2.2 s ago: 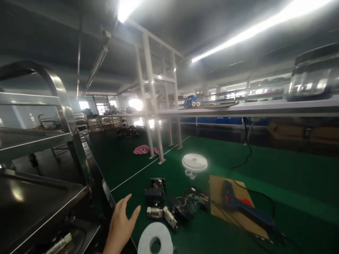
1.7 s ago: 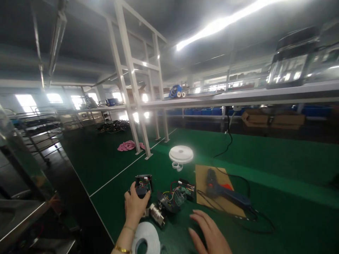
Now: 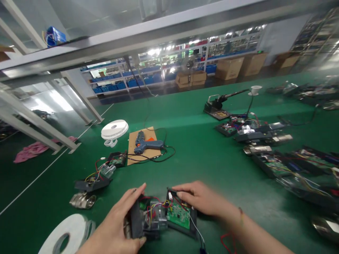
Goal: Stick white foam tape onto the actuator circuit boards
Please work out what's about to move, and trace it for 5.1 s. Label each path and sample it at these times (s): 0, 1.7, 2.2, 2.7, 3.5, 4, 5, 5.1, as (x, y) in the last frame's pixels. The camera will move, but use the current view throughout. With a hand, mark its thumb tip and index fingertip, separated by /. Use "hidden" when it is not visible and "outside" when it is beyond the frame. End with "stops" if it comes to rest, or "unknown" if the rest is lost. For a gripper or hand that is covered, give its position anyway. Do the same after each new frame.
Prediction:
black actuator with green circuit board and metal valve: (159, 215) (152, 201) (152, 201) (152, 201) (152, 201) (152, 201) (158, 194) (157, 194)
roll of white foam tape: (65, 238) (65, 238) (60, 242) (85, 231) (151, 206) (156, 208) (104, 220) (104, 220)
small blue cylindrical capacitor: hidden (171, 251) (178, 218) (183, 196) (183, 209) (184, 207) (179, 195) (179, 198)
left hand: (135, 234)/(144, 187) outside/(171, 250) (89, 211)/(71, 221) (91, 238)/(87, 226) (170, 220)/(168, 204) (172, 217)/(172, 200) (170, 233)/(169, 214) (174, 225)/(174, 212)
right hand: (177, 194)/(169, 192) outside/(167, 244) unknown

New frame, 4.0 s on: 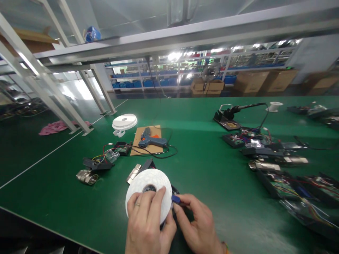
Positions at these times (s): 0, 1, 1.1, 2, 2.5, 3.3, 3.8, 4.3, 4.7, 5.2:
black actuator with green circuit board and metal valve: (147, 166) (152, 184) (151, 184) (154, 185) (154, 183) (157, 185) (161, 188) (162, 187) (174, 182) (174, 181)
roll of white foam tape: (149, 193) (102, 195) stops
small blue cylindrical capacitor: (176, 200) (173, 190) (172, 191) (174, 214) (176, 211) (177, 208) (182, 199) (181, 196) stops
left hand: (163, 206)/(165, 190) (158, 220)/(161, 204) (163, 215)/(165, 204) (160, 208)/(164, 204) (161, 206)/(165, 205) (142, 191)/(152, 155) unknown
right hand: (176, 206)/(173, 203) (172, 190)/(171, 192) (171, 191)/(170, 193) (178, 215)/(168, 213) (180, 213)/(169, 208) (177, 231)/(168, 193) (183, 212)/(175, 172) (180, 211)/(180, 192) (181, 207)/(171, 183) (180, 209)/(171, 190)

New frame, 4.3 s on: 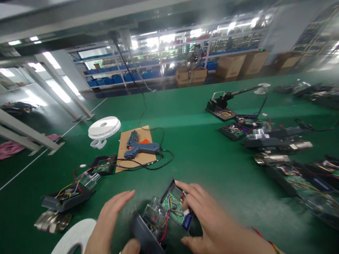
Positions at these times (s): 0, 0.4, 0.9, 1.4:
black actuator with green circuit board and metal valve: (162, 217) (176, 209) (175, 206) (175, 205)
left hand: (133, 231)/(132, 194) (169, 229)/(176, 216) (157, 219)/(175, 204) (156, 216)/(172, 209)
right hand: (190, 244)/(185, 216) (190, 240)/(172, 204) (189, 243)/(173, 214) (188, 245)/(172, 210)

